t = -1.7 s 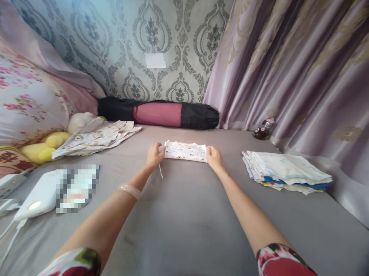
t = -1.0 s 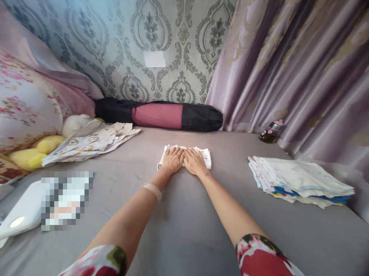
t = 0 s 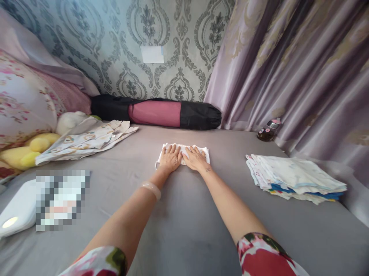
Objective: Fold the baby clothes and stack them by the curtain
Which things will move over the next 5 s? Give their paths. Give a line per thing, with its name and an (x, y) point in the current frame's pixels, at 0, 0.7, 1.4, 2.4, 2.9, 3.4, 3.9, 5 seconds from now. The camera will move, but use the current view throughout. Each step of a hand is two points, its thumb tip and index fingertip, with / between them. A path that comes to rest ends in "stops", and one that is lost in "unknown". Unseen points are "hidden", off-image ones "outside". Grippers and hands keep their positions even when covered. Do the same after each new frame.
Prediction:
left hand: (181, 153)/(180, 147) (179, 151)/(177, 145) (178, 152)/(175, 147) (182, 153)/(182, 147) (175, 148)/(178, 147) (172, 148)/(173, 145) (168, 149)/(169, 146) (159, 150)/(163, 147)
right hand: (183, 154)/(185, 148) (190, 154)/(190, 147) (191, 153)/(196, 147) (185, 155)/(184, 148) (193, 150)/(191, 146) (197, 151)/(196, 146) (203, 152)/(201, 149) (214, 154)/(207, 152)

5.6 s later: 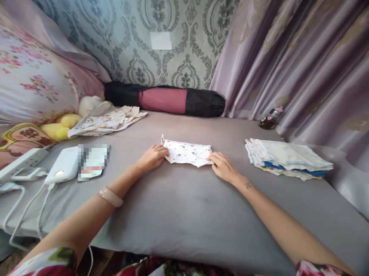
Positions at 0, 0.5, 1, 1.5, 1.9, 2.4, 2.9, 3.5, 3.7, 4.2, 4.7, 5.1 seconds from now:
left hand: (161, 158)/(169, 157) (182, 150)/(185, 144) (185, 152)/(186, 145) (184, 152)/(185, 145) (183, 151)/(184, 144) (184, 152)/(184, 144) (181, 150)/(179, 144) (177, 148)/(175, 143) (173, 146)/(174, 142) (161, 145)/(165, 139) (157, 145)/(159, 141) (155, 146)/(157, 141)
right hand: (216, 164)/(206, 162) (189, 152)/(187, 143) (187, 154)/(186, 145) (186, 153)/(185, 145) (188, 152)/(187, 143) (188, 153)/(188, 145) unknown

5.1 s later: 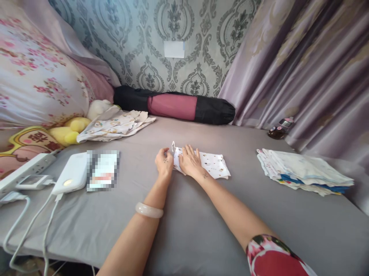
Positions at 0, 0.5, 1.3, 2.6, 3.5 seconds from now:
left hand: (167, 154)/(168, 149) (168, 154)/(169, 149) (171, 152)/(173, 148) (198, 162)/(199, 154) (192, 161)/(194, 153)
right hand: (181, 155)/(183, 148) (177, 156)/(179, 148) (178, 155)/(179, 147) (203, 162)/(201, 154) (206, 162)/(205, 154)

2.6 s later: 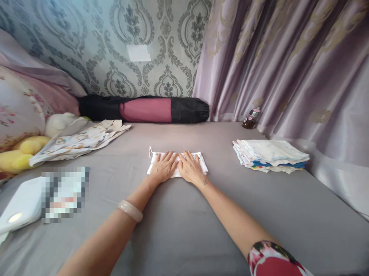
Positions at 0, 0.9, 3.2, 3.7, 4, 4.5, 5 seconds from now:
white baby garment with small dots: (178, 163) (177, 165) (176, 163) (214, 150) (253, 146) (274, 145) (267, 148)
left hand: (176, 163)/(177, 155) (171, 163)/(172, 154) (160, 158)/(150, 160) (200, 142)/(194, 144) (238, 136)/(231, 138) (261, 138)/(257, 141) (259, 146)/(252, 150)
right hand: (180, 162)/(179, 154) (184, 161)/(183, 154) (200, 161)/(203, 164) (243, 145)/(245, 148) (282, 142)/(284, 144) (306, 138)/(308, 138) (300, 144)/(299, 144)

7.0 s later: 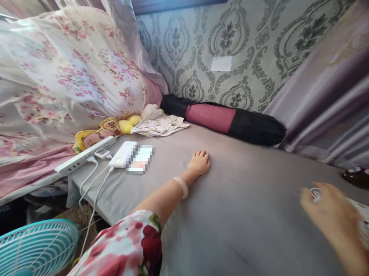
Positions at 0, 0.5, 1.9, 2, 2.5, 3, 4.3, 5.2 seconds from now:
white lion-print baby shirt: (163, 124) (163, 124) (166, 122) (169, 124) (186, 130) (201, 146) (220, 186) (223, 184)
left hand: (210, 160)/(209, 157) (208, 160)/(208, 158) (157, 113)/(159, 111) (163, 110)/(166, 109) (202, 117)/(211, 118) (243, 136)/(253, 139) (256, 181)/(251, 184) (239, 184)/(234, 174)
right hand: (290, 186)/(295, 174) (218, 181)/(222, 174) (218, 182)/(222, 174) (218, 182)/(222, 174) (218, 182)/(222, 174) (237, 176)/(244, 168) unknown

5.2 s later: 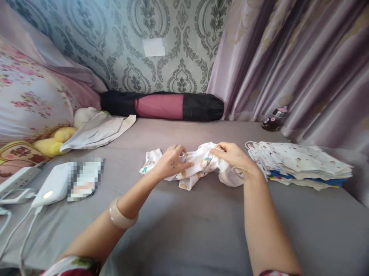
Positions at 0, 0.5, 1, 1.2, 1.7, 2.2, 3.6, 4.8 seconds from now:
white lion-print baby shirt: (196, 164) (195, 162) (185, 163) (179, 162) (171, 144) (185, 115) (170, 173) (182, 183)
left hand: (191, 162)/(187, 155) (172, 155)/(171, 152) (148, 149)/(152, 150) (139, 145)/(141, 147) (102, 71)/(107, 74) (143, 83)/(142, 88) (58, 80)/(72, 77) (169, 146)/(168, 147)
right hand: (211, 150)/(213, 154) (221, 153)/(220, 149) (211, 155)/(213, 154) (212, 152)/(215, 151) (241, 95)/(244, 100) (231, 89)/(229, 95) (255, 94)/(245, 96) (193, 148)/(194, 149)

